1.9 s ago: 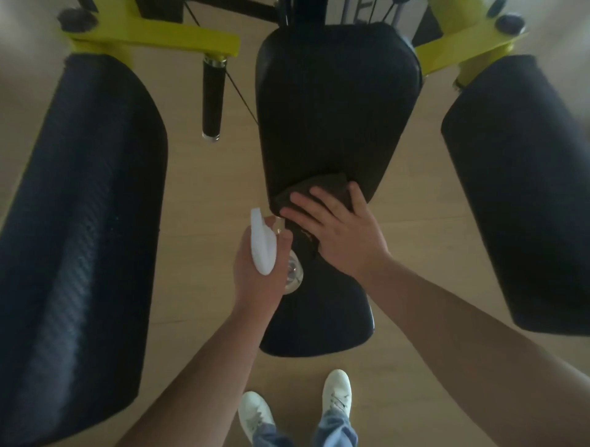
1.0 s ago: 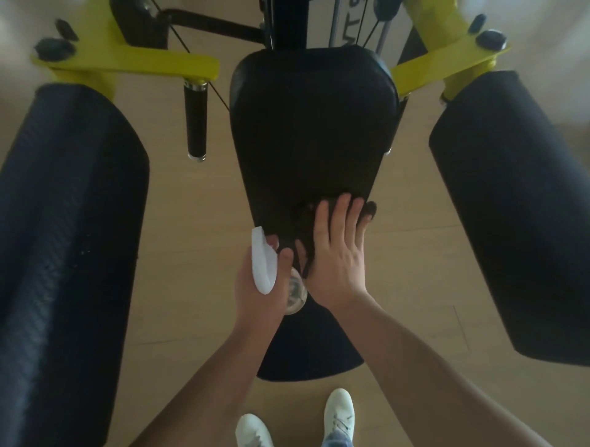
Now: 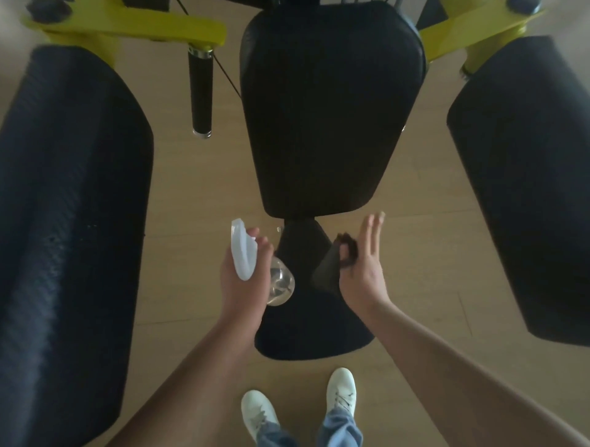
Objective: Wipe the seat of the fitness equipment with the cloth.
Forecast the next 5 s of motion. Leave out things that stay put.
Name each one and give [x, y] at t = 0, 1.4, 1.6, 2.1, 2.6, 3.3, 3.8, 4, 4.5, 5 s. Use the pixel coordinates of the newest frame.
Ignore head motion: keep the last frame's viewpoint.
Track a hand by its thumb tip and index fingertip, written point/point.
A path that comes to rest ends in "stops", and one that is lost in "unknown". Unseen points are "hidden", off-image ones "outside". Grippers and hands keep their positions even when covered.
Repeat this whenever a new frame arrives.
clear spray bottle with white nozzle: [261, 267] [246, 269] [247, 269] [251, 276] [263, 274] [269, 259] [282, 259] [283, 258] [287, 269] [262, 348]
dark brown cloth: [336, 264] [369, 209] [331, 215] [344, 212] [296, 214] [286, 162] [360, 115] [355, 148] [326, 228] [339, 253]
left hand: [265, 237]/[259, 228] [250, 240]/[238, 226] [251, 242]/[238, 226] [251, 246]/[237, 230] [265, 243]/[255, 229] [270, 230]/[261, 214] [285, 230]/[273, 215] [286, 231]/[274, 216] [293, 238]/[281, 223] [294, 298]/[254, 260]
right hand: [345, 242]/[367, 211] [394, 206]/[377, 186] [349, 199]/[332, 178] [336, 201]/[382, 175] [296, 211]/[289, 202] [285, 151]/[274, 141] [359, 113]/[352, 100] [357, 139]/[353, 122] [332, 246]/[314, 219] [327, 270]/[316, 218]

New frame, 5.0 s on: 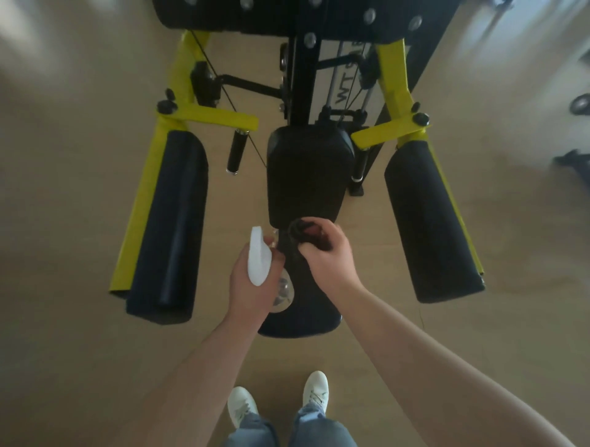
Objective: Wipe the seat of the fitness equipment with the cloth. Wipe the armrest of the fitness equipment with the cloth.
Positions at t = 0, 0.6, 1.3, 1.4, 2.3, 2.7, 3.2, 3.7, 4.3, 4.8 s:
clear spray bottle with white nozzle: [270, 276] [231, 285] [214, 307] [208, 310] [254, 296] [255, 265] [254, 275] [240, 323] [221, 338] [205, 332]
dark brown cloth: [307, 236] [248, 200] [168, 123] [167, 139] [168, 136] [193, 135] [202, 133] [174, 168] [178, 158] [171, 264]
left hand: [286, 252]/[269, 238] [241, 252]/[232, 243] [197, 272]/[186, 273] [193, 275]/[182, 276] [242, 264]/[235, 277] [247, 240]/[249, 253] [242, 250]/[248, 266] [221, 295]/[222, 310] [201, 304]/[194, 311] [188, 297]/[180, 314]
right hand: [301, 244]/[298, 219] [240, 198]/[242, 176] [165, 129]/[161, 117] [166, 137]/[175, 137] [166, 135]/[171, 137] [184, 129]/[192, 138] [188, 128]/[200, 137] [176, 176]/[167, 172] [180, 160]/[168, 155] [184, 265]/[151, 271]

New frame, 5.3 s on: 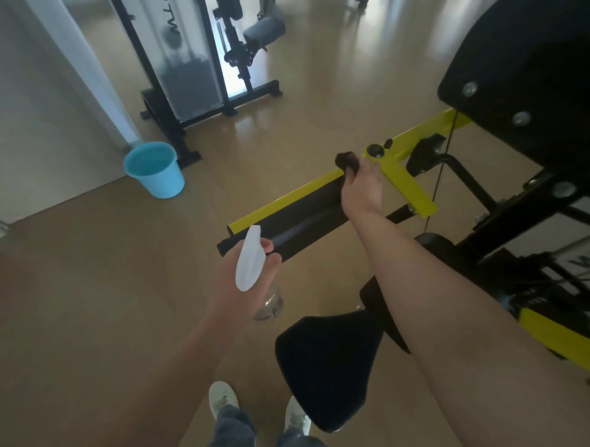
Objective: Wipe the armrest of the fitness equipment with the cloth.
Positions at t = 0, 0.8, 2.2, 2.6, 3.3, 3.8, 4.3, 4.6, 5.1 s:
clear spray bottle with white nozzle: [258, 281] [267, 196] [265, 194] [259, 293] [249, 308] [225, 305] [197, 308] [180, 299] [164, 304]
dark brown cloth: [348, 164] [345, 170] [320, 240] [346, 219] [345, 222] [279, 262] [293, 252] [245, 270] [232, 273]
left hand: [276, 255]/[269, 253] [293, 167]/[290, 170] [299, 166]/[298, 168] [287, 272]/[282, 282] [274, 287]/[270, 285] [250, 283]/[247, 278] [225, 290]/[224, 278] [198, 282]/[210, 273] [181, 287]/[193, 275]
right hand: [351, 166]/[351, 163] [343, 173]/[343, 167] [305, 233]/[303, 241] [343, 212]/[344, 211] [345, 217]/[345, 222] [273, 268]/[277, 256] [284, 246]/[289, 240] [243, 264]/[248, 258] [228, 287]/[216, 266]

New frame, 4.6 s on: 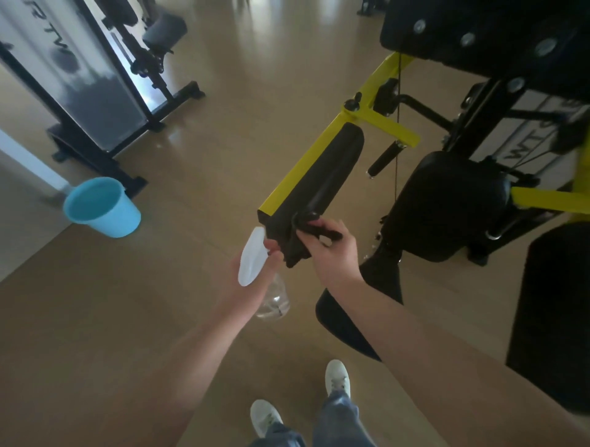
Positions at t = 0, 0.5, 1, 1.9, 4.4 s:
clear spray bottle with white nozzle: [263, 280] [245, 293] [256, 289] [295, 223] [331, 245]
dark brown cloth: [307, 233] [286, 247] [284, 252] [310, 175] [335, 202]
left hand: [281, 253]/[273, 252] [262, 267]/[253, 261] [272, 257]/[253, 256] [313, 194]/[310, 188] [344, 223]/[343, 220]
right hand: [303, 229]/[307, 221] [287, 261]/[269, 247] [285, 273]/[262, 255] [325, 177]/[310, 156] [334, 195]/[321, 200]

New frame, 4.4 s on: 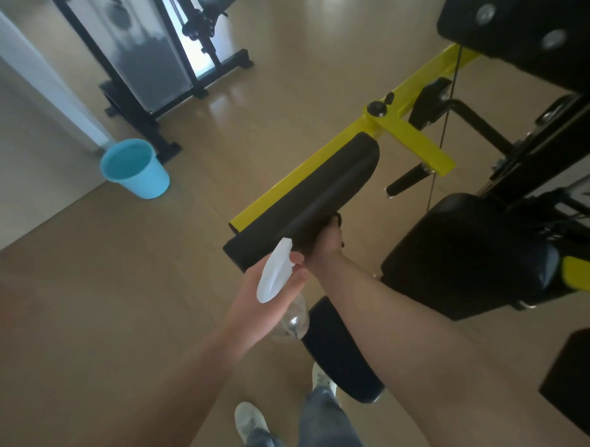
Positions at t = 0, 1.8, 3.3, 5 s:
clear spray bottle with white nozzle: [284, 296] [233, 319] [385, 240] [370, 97]
dark brown cloth: [330, 224] [336, 218] [552, 159] [432, 198]
left hand: [308, 271]/[308, 267] [260, 289]/[259, 281] [420, 223]/[395, 225] [420, 52]/[413, 71]
right hand: [329, 217]/[317, 217] [329, 222]/[334, 217] [567, 156]/[558, 150] [422, 190]/[414, 202]

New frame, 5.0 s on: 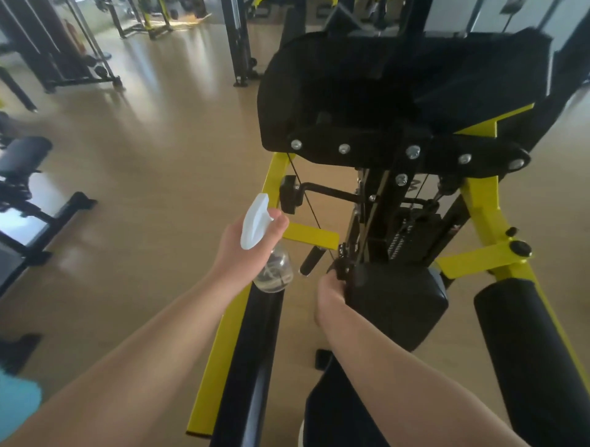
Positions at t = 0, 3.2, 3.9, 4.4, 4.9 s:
clear spray bottle with white nozzle: [266, 251] hidden [276, 225] [250, 236] [271, 293]
dark brown cloth: [340, 268] hidden hidden [321, 266] [341, 278]

